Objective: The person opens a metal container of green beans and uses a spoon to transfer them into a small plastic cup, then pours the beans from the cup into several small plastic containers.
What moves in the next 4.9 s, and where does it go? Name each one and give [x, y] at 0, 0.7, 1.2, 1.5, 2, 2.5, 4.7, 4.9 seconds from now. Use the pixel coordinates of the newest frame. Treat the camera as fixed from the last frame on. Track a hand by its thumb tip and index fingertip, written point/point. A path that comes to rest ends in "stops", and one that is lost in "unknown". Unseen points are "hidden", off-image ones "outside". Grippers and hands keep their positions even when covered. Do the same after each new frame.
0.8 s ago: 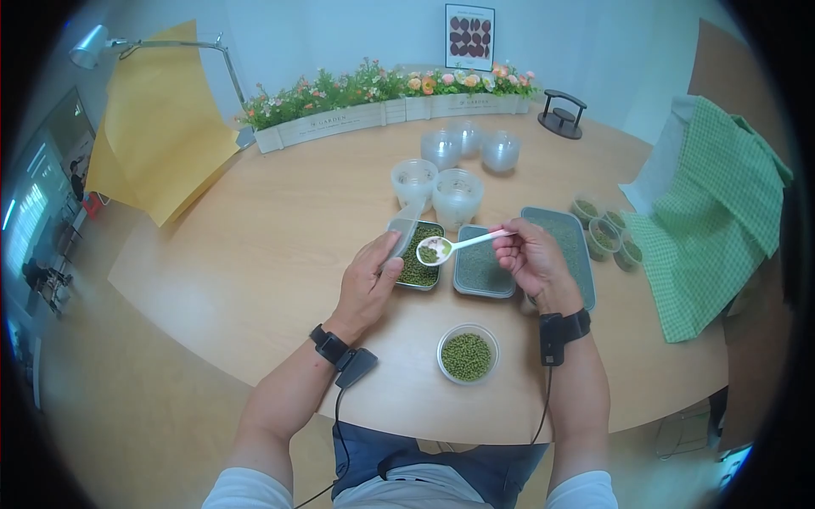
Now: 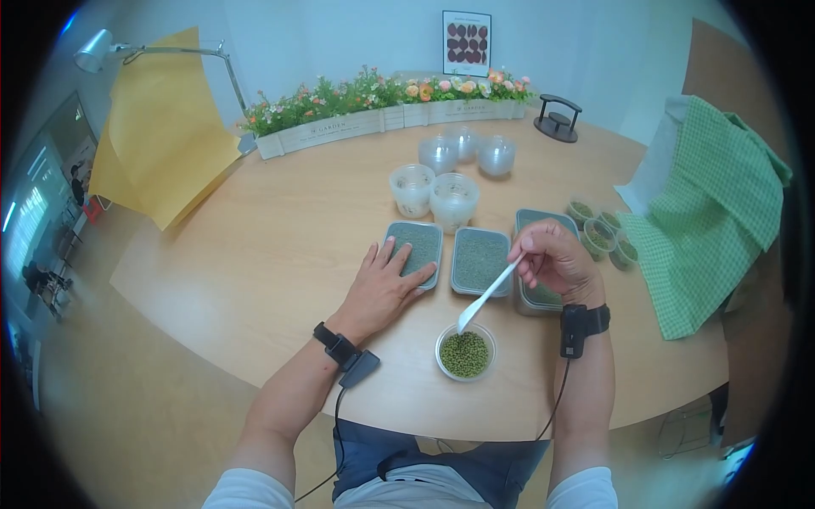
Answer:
white plastic spoon: [481, 302] [594, 294] [649, 292] [660, 301] [664, 305] [666, 310] hidden [667, 219]
clear plastic cup of green beans: [465, 352] [465, 352] [485, 355] [569, 361] [631, 305] [646, 295] [638, 290] [638, 290]
left hand: [421, 290]/[434, 264] [465, 333]/[460, 268] [491, 386]/[503, 321] [572, 390]/[598, 327] [627, 322]/[651, 280] [640, 306]/[657, 270] unknown
right hand: [525, 239]/[514, 255] [634, 267]/[626, 280] [674, 291]/[669, 295] [682, 297]/[677, 302] [687, 306]/[681, 310] [686, 305]/[680, 312] unknown

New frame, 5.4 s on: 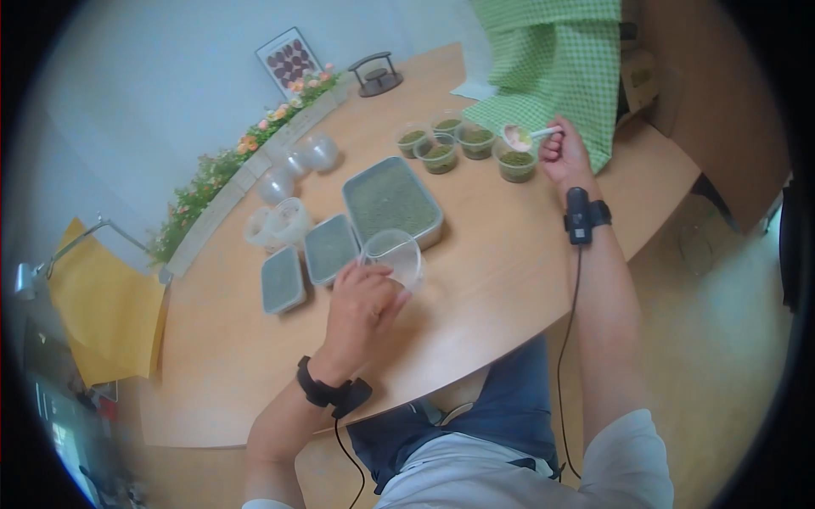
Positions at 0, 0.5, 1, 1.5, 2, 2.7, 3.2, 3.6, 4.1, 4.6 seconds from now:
white plastic spoon: [527, 136] [530, 168] [537, 165] [533, 168] [491, 153] [482, 159] [456, 130] [450, 129] [457, 121] [477, 200]
empty clear plastic cup: [392, 261] [446, 281] stops
left hand: [400, 294]/[393, 291] [453, 310]/[447, 282] [415, 244]/[405, 218] [414, 243]/[406, 222] [415, 247]/[405, 227] [415, 244]/[412, 238] [414, 244]/[409, 243] [416, 244]/[411, 239] [424, 237]/[418, 235] [423, 237]/[417, 234]
right hand: [554, 112]/[552, 122] [553, 133]/[552, 148] [557, 133]/[556, 148] [552, 134]/[553, 149] [490, 99]/[496, 117] [486, 98]/[492, 115] [457, 72]/[465, 87] [460, 66]/[464, 83] [469, 54]/[472, 72] [446, 142]/[463, 155]

